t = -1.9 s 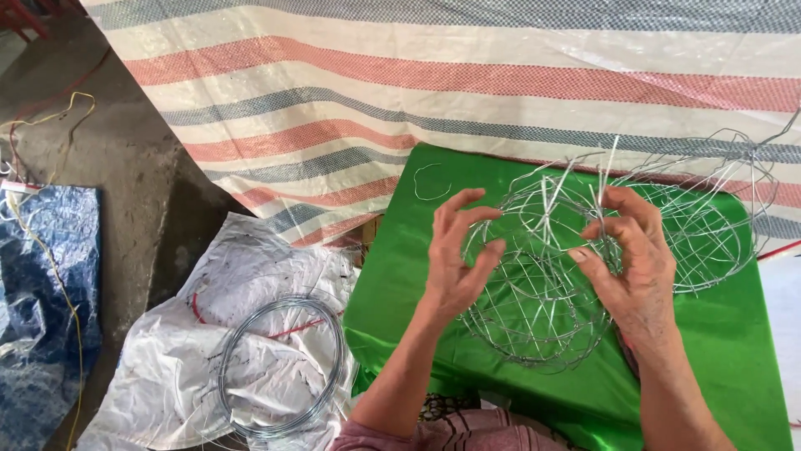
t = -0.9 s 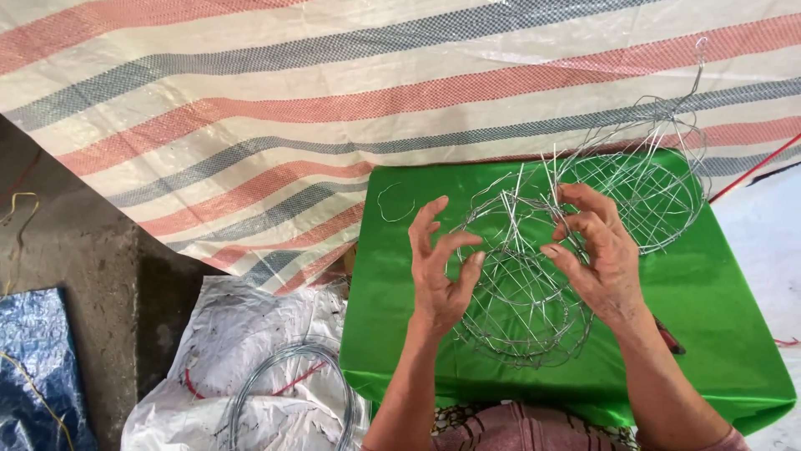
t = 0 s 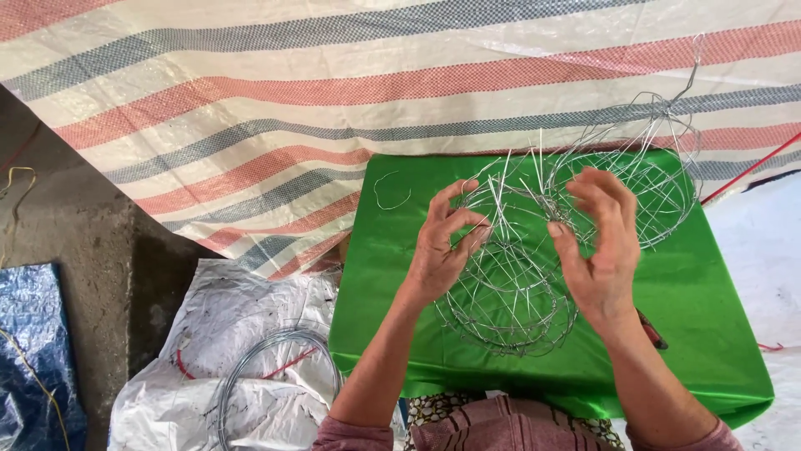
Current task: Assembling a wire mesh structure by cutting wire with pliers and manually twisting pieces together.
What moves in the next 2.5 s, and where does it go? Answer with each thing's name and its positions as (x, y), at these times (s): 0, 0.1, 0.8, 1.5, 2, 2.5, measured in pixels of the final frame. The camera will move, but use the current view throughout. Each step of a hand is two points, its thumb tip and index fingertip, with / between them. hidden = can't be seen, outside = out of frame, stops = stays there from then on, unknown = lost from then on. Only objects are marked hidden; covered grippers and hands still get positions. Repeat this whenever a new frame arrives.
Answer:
wire mesh basket with loose upright ends: (511, 261) (511, 260) (506, 264) (499, 266) (504, 258) (481, 252)
left hand: (487, 231)/(489, 232) (486, 231)/(490, 231) (484, 236)/(490, 231) (422, 266)/(424, 251) (434, 267)/(442, 267) (452, 253)/(450, 254)
right hand: (554, 217)/(569, 181) (565, 219)/(578, 197) (550, 249)/(551, 246) (555, 241)/(553, 235) (570, 225)/(563, 225) (551, 222)/(549, 219)

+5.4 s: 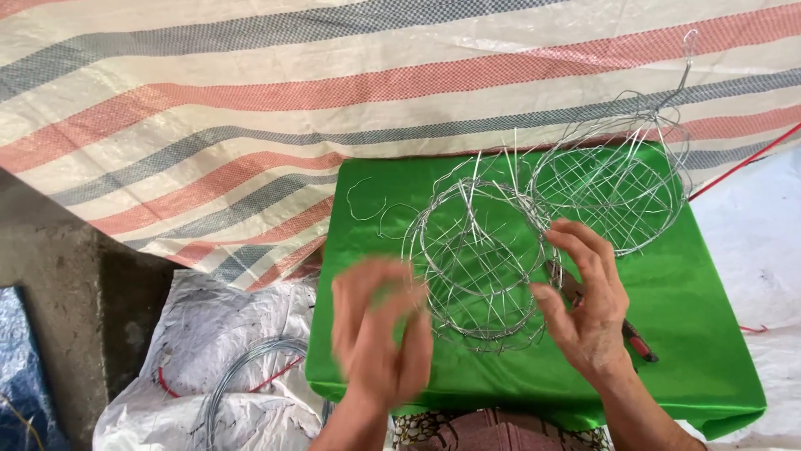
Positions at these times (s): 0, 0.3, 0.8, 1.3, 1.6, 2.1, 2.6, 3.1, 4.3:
wire mesh basket with loose upright ends: (482, 257) (476, 257) (481, 264) (488, 262) (490, 268) (499, 267) (501, 261) (470, 250) (447, 206)
red and black pliers: (619, 326) (619, 326) (619, 326) (619, 326) (619, 326) (592, 303) (592, 301) (612, 322) (536, 245)
left hand: (420, 306)/(410, 318) (459, 254)/(454, 237) (466, 252)/(461, 249) (448, 241)/(449, 258) (449, 248)/(453, 256) (464, 275)/(437, 244) (472, 274)/(434, 241) (417, 260)/(383, 220) (444, 226)/(430, 215)
right hand: (535, 286)/(550, 236) (483, 276)/(513, 220) (493, 251)/(496, 237) (533, 228)/(524, 241) (529, 232)/(525, 232) (583, 314)/(605, 287) (591, 322)/(604, 301) (629, 338)/(604, 322) (557, 290)/(535, 269)

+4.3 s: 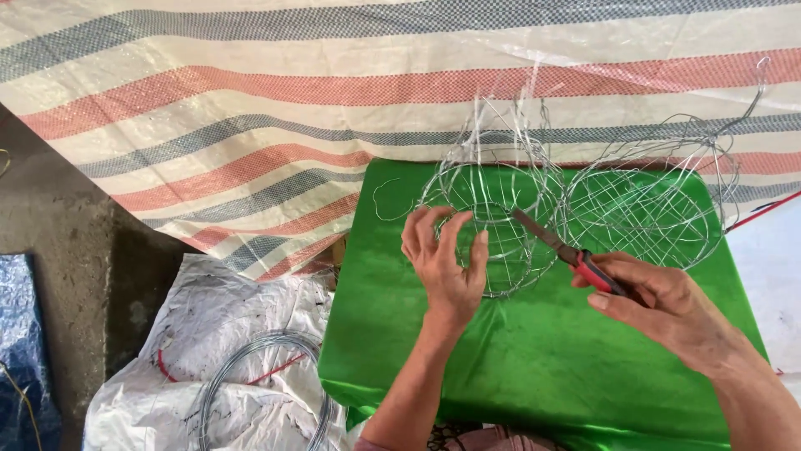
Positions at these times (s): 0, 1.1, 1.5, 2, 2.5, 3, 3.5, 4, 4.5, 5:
wire mesh basket with loose upright ends: (491, 210) (495, 246) (501, 252) (509, 250) (503, 252) (497, 250) (491, 247) (485, 245) stops
red and black pliers: (578, 259) (597, 316) (611, 318) (618, 319) (605, 311) (588, 299) (581, 292) (596, 289) (575, 295) (566, 292)
left hand: (484, 231)/(471, 218) (510, 267)/(510, 255) (529, 272)/(526, 265) (533, 273)/(531, 266) (527, 272)/(525, 268) (520, 269)/(514, 264) (504, 263)/(504, 263) (491, 261)/(492, 255) (492, 264)/(485, 261) (486, 272)/(482, 273)
right hand: (596, 307)/(574, 284) (607, 375)/(601, 335) (618, 377)/(620, 331) (620, 374)/(624, 329) (609, 356)/(622, 324) (602, 344)/(609, 319) (597, 338)/(603, 310) (615, 339)/(612, 308) (590, 341)/(594, 312) (581, 334)/(585, 309)

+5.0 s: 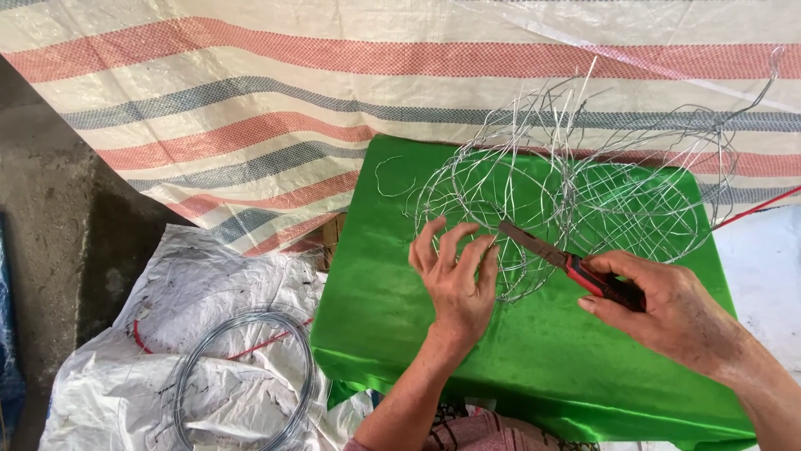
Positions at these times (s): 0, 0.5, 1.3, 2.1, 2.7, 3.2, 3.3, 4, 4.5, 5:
wire mesh basket with loose upright ends: (492, 215) (491, 214) (492, 213) (494, 211) (501, 214) (508, 219) (509, 212) (492, 215) (495, 217) (500, 219)
red and black pliers: (573, 264) (566, 261) (562, 260) (566, 260) (566, 271) (586, 281) (594, 286) (599, 275) (596, 267) (606, 263)
left hand: (496, 240)/(492, 241) (500, 239)/(490, 239) (501, 232)/(489, 217) (499, 230)/(497, 226) (455, 204)/(456, 191) (474, 200)/(471, 200) (468, 197)/(466, 196) (507, 217)/(485, 217) (520, 220)/(496, 218) (521, 218)/(503, 220)
right hand: (583, 307)/(588, 284) (576, 305)/(582, 281) (572, 301)/(582, 280) (576, 296)/(573, 249) (575, 307)/(588, 309) (601, 318)/(580, 309) (617, 324)/(589, 311) (613, 321)/(589, 298) (603, 313)/(590, 299) (610, 307)/(628, 276)

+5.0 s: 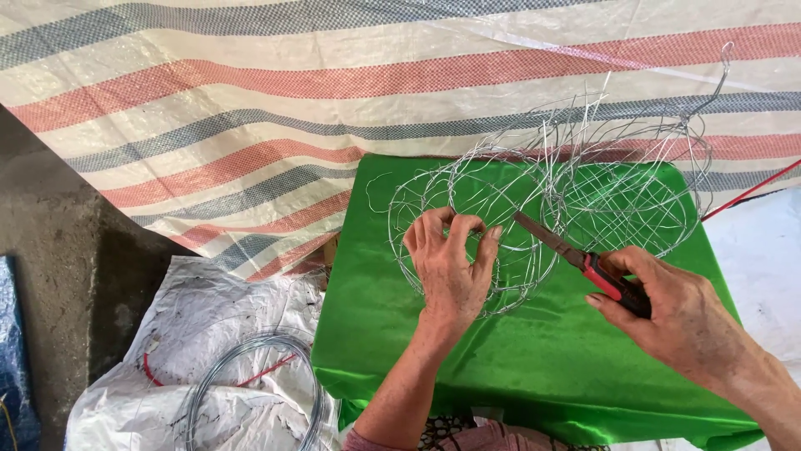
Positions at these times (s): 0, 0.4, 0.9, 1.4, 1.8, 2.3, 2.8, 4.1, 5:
red and black pliers: (586, 263) (584, 261) (577, 269) (597, 249) (590, 256) (562, 249) (571, 265) (564, 246) (577, 232)
left hand: (496, 226)/(480, 229) (493, 224)/(477, 227) (481, 219)/(471, 215) (484, 204)/(471, 194) (501, 205)/(494, 197) (502, 205)/(498, 205) (491, 219)/(490, 223) (496, 223)/(493, 232) (495, 221)/(503, 228)
right hand: (594, 306)/(608, 274) (601, 300)/(600, 258) (585, 304)/(572, 275) (601, 278)/(603, 256) (611, 278)/(573, 261) (589, 265)/(544, 262) (586, 298)/(554, 280) (576, 282)/(551, 264) (583, 271)/(601, 262)

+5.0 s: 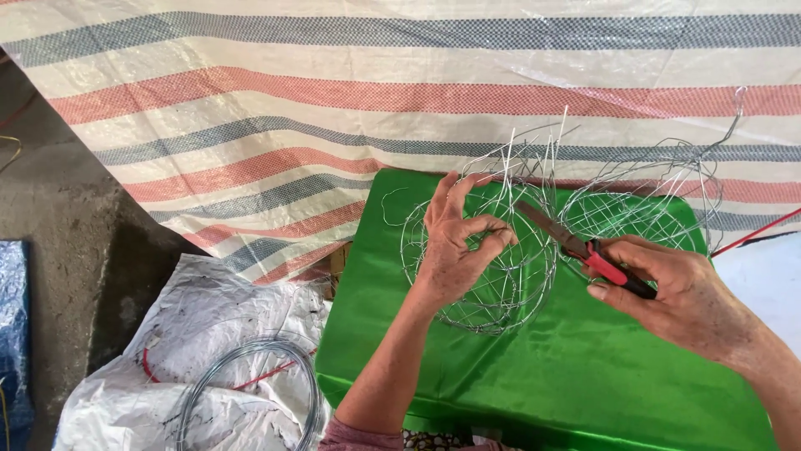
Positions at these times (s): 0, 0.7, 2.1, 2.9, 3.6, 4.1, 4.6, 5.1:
wire mesh basket with loose upright ends: (482, 244) (487, 245) (479, 245) (485, 246) (487, 211) (459, 199) (479, 205) (514, 254)
red and black pliers: (586, 253) (576, 242) (574, 240) (577, 291) (607, 307) (586, 308) (603, 337) (632, 344)
left hand: (507, 237)/(515, 244) (505, 238)/(509, 251) (488, 221)/(482, 210) (468, 225)/(444, 202) (460, 166)/(472, 172) (422, 141)/(432, 139) (444, 125)/(450, 140) (472, 178)/(480, 184)
right hand: (590, 292)/(608, 283) (586, 277)/(597, 244) (573, 276)/(577, 273) (576, 328)/(543, 308) (613, 342)/(568, 322) (587, 336)/(557, 329) (597, 359)/(573, 347) (620, 372)/(600, 373)

